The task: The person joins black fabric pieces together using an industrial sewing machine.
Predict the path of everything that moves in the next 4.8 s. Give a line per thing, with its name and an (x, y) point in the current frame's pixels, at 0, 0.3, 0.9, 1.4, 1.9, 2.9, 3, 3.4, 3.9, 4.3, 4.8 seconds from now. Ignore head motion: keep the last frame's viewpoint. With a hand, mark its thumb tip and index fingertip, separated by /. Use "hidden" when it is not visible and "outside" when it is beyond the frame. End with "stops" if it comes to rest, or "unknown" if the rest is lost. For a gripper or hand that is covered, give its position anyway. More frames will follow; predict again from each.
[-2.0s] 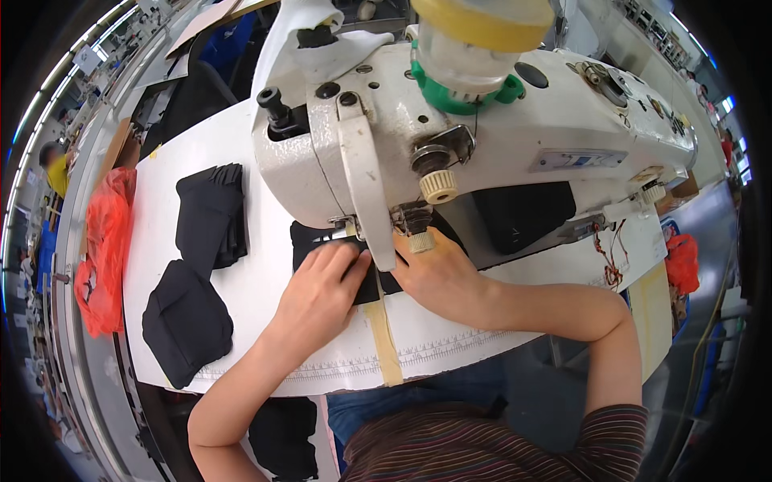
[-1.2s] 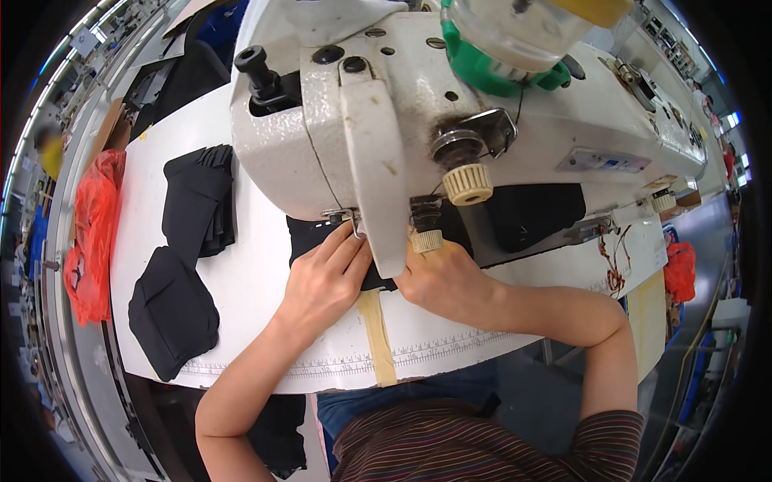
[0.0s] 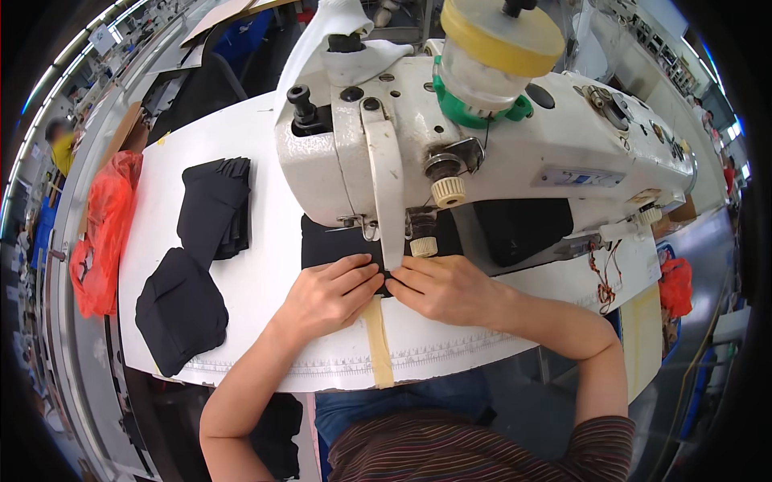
joined black fabric panel: (376, 253) (379, 247) (372, 247) (382, 233) (352, 223) (278, 198) (203, 247) (181, 310) stops
black fabric piece: hidden hidden hidden hidden hidden (518, 229) (502, 246) (431, 313) (436, 314) (434, 320) (427, 297)
black fabric piece: (210, 213) (210, 213) (210, 213) (210, 213) (210, 213) (210, 213) (210, 213) (210, 213) (275, 236) (327, 308) (330, 306)
left hand: (365, 290)/(376, 275) (362, 279)/(376, 265) (360, 280)/(374, 266) (352, 270)/(369, 256) (343, 257)/(350, 250) (213, 177)/(210, 174) (134, 234)/(141, 235) (176, 268)/(158, 241) (262, 266)/(268, 253) (344, 296)/(349, 277) (343, 253)/(344, 242)
right hand: (412, 291)/(402, 279) (412, 285)/(399, 271) (416, 277)/(408, 267) (408, 267)/(392, 258) (444, 277)/(425, 266) (538, 232)/(534, 220) (521, 268)/(517, 264) (444, 332)/(446, 318) (438, 293)/(411, 278) (417, 289)/(402, 275) (413, 262)/(418, 261)

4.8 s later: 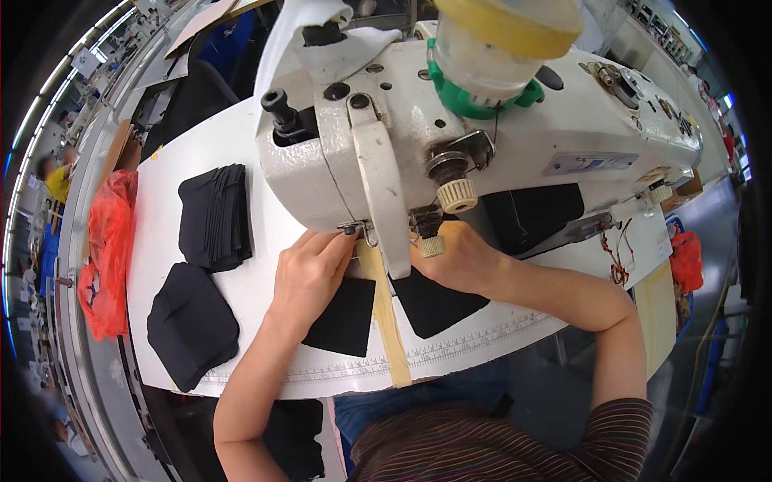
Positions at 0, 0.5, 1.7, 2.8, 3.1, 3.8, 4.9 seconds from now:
black fabric piece: (439, 289) (439, 292) (432, 285) (432, 272) (426, 269) (423, 252) (419, 256)
black fabric piece: (340, 307) (345, 308) (348, 301) (349, 294) (347, 286) (334, 285) (331, 270)
left hand: (349, 252)/(349, 240) (363, 263)/(370, 246) (363, 259)/(370, 245) (360, 260)/(372, 242) (352, 250)/(362, 238) (338, 243)/(339, 226) (341, 298)/(361, 266)
right hand: (422, 254)/(426, 254) (415, 257)/(423, 257) (414, 259)/(409, 252) (411, 249)/(402, 246) (427, 268)/(402, 255) (419, 276)/(396, 256) (415, 267)/(409, 256)

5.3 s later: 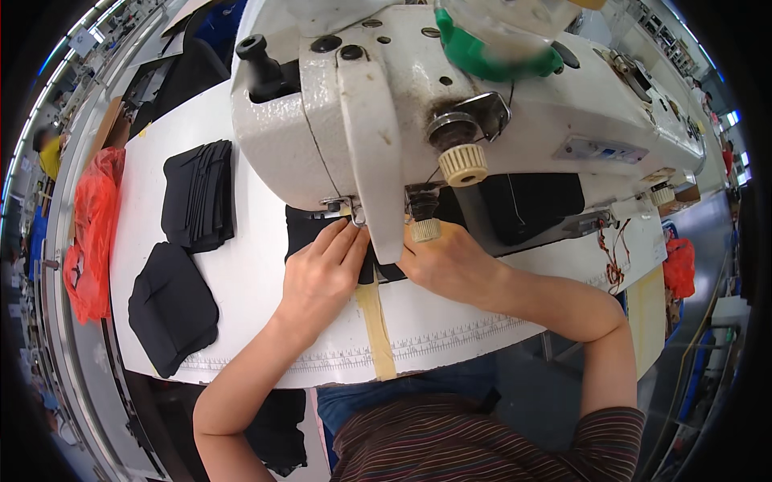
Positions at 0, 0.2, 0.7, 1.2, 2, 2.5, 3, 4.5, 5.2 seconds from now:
black fabric piece: (410, 247) (411, 246) (416, 233) (420, 226) (419, 215) (436, 203) hidden (189, 306) (189, 306)
black fabric piece: (326, 247) (327, 246) (328, 236) (333, 232) (324, 223) (327, 216) hidden (153, 325) (153, 325)
black fabric piece: hidden hidden hidden hidden hidden hidden hidden (438, 250) (455, 254)
left hand: (348, 258)/(364, 226) (353, 253)/(364, 225) (354, 248)/(361, 223) (359, 271)/(375, 257) (350, 264)/(366, 248) (347, 259)/(367, 244) (334, 235)/(336, 234) (134, 328)/(124, 325) (446, 301)/(454, 288)
right hand: (409, 255)/(406, 245) (413, 257)/(407, 246) (410, 252)/(396, 235) (416, 273)/(407, 263) (415, 262)/(407, 252) (411, 254)/(390, 241) (423, 240)/(429, 240) (466, 292)/(462, 285) (656, 264)/(670, 268)

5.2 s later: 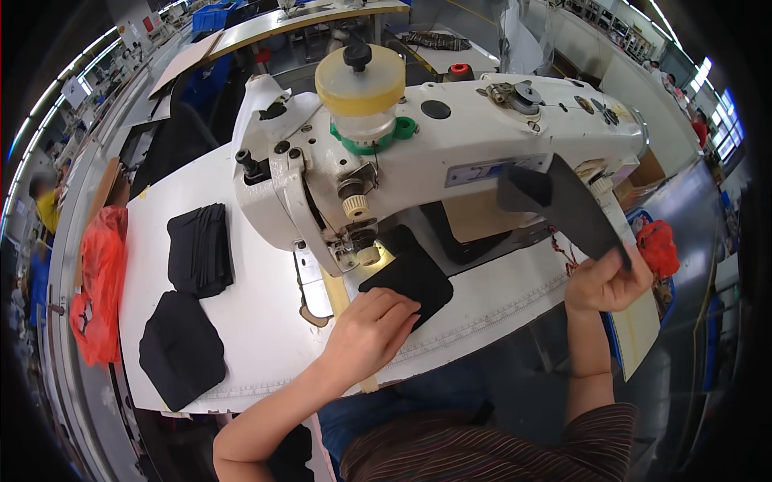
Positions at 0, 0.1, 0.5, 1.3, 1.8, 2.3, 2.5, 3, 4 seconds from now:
black fabric piece: (413, 277) (417, 277) (406, 269) (364, 275) (326, 337) (360, 337) (370, 338) (380, 301) (397, 300)
black fabric piece: (577, 211) (524, 254) (453, 301) (453, 301) (453, 301) (465, 221) stops
brown cardboard piece: (480, 218) (480, 218) (476, 213) (505, 314) hidden hidden hidden hidden hidden
black fabric piece: (195, 251) (195, 251) (195, 251) (195, 251) (195, 251) (195, 251) (195, 251) (196, 254) (277, 314)
left hand: (412, 317)/(416, 305) (424, 289)/(429, 273) (414, 278)/(412, 253) (366, 292)/(358, 273) (320, 356)/(313, 330) (348, 352)/(344, 324) (361, 349)/(359, 317) (193, 263)/(189, 251) (297, 325)/(297, 313)
right hand: (597, 247)/(611, 246) (550, 291)/(560, 286) (476, 242)/(480, 219) (524, 311)/(524, 313) (480, 361)/(475, 360) (485, 223)/(481, 208) (422, 274)/(402, 245) (395, 277)/(383, 258) (390, 279)/(371, 270)

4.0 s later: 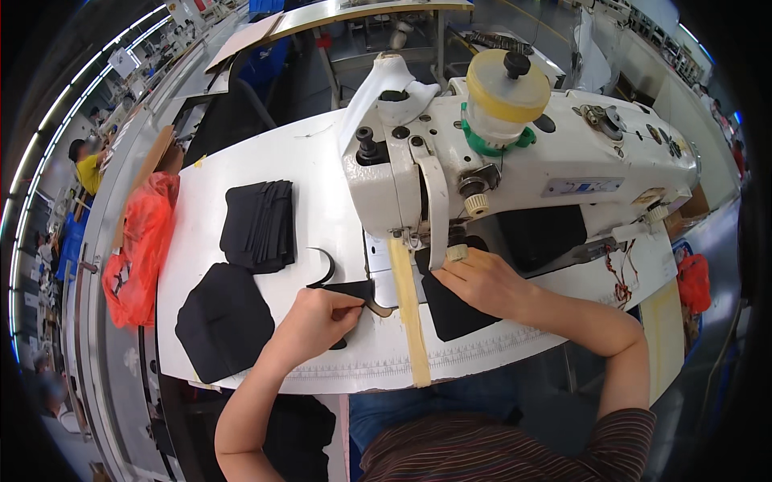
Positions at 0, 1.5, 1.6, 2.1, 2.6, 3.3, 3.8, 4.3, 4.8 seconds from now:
black fabric piece: (335, 299) (374, 302) (374, 302) (388, 310) (388, 305) (385, 301) (385, 302) (387, 301) (381, 289)
left hand: (356, 313)/(356, 300) (375, 273)/(382, 253) (375, 269)/(380, 251) (394, 273)/(403, 258) (395, 273)/(405, 257) (392, 270)/(404, 258) (388, 276)/(403, 262) (386, 281)/(405, 262) (387, 267)/(399, 252)
right hand: (453, 277)/(438, 266) (436, 267)/(434, 262) (436, 269)/(438, 265) stops

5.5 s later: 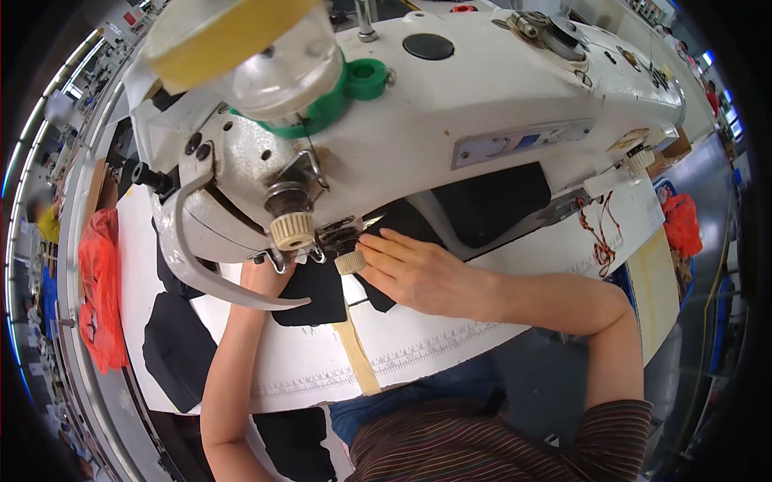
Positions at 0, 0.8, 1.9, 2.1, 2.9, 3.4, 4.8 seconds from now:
black fabric piece: (396, 255) (384, 250) (381, 255) (379, 249) (378, 240) (379, 238) hidden
black fabric piece: (309, 289) (296, 276) (299, 271) (297, 267) (297, 260) (289, 262) hidden
left hand: (297, 256)/(287, 243) (306, 312)/(317, 266) (326, 279)/(329, 257) (326, 280)/(328, 255) (330, 291)/(340, 275) (322, 292)/(331, 268) (305, 268)/(312, 259)
right hand: (386, 282)/(360, 260) (366, 275)/(362, 260) (376, 272)/(366, 266) (373, 268)/(359, 259) (381, 286)/(365, 275) (385, 278)/(379, 274) (404, 277)/(400, 272)

